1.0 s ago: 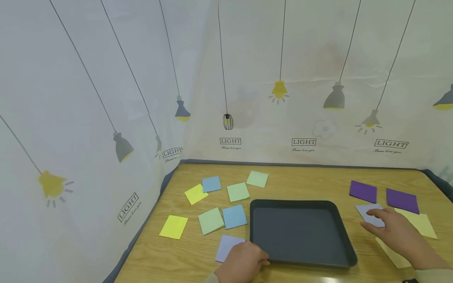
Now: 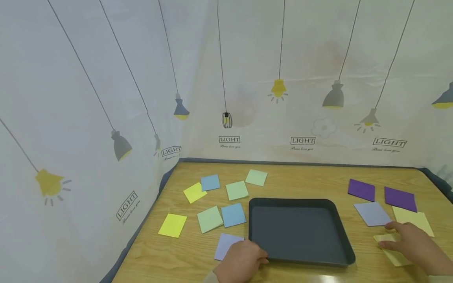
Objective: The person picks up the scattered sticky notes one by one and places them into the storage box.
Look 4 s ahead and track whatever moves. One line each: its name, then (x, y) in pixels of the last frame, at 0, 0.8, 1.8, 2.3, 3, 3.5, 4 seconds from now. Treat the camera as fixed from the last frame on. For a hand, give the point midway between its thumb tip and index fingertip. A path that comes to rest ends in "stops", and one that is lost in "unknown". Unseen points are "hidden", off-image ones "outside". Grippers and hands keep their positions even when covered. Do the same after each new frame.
pale yellow sticky note: (398, 249) (398, 249) (400, 253) (403, 256) (398, 250) (387, 242) (373, 233)
right hand: (374, 234) (373, 237) (374, 238) (377, 239) (375, 227) (368, 218) (356, 211)

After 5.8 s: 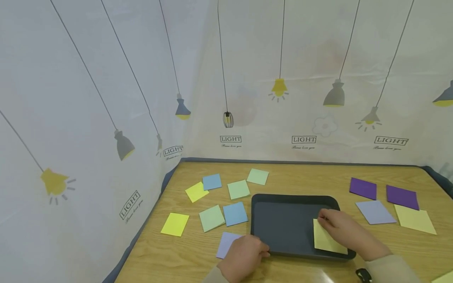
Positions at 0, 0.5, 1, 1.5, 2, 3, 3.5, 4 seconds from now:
right hand: (313, 220) (313, 224) (316, 226) (316, 227) (316, 224) (337, 225) (347, 231) (364, 237)

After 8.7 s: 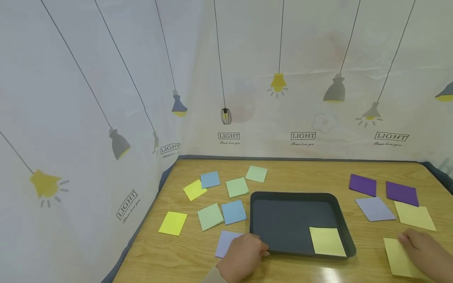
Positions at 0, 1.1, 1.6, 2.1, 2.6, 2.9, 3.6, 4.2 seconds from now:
pale yellow sticky note: (405, 258) (361, 232) (341, 229) (329, 236) (326, 240) stops
right hand: (390, 232) (352, 211) (332, 208) (318, 215) (317, 220) (319, 225) (320, 228) (316, 220)

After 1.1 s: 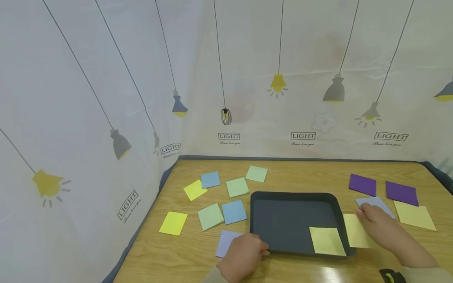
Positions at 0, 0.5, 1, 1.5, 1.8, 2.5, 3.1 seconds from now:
pale yellow sticky note: (360, 231) (341, 229) (329, 236) (326, 239) stops
right hand: (352, 210) (332, 208) (318, 215) (317, 220) (319, 224) (320, 227) (315, 220)

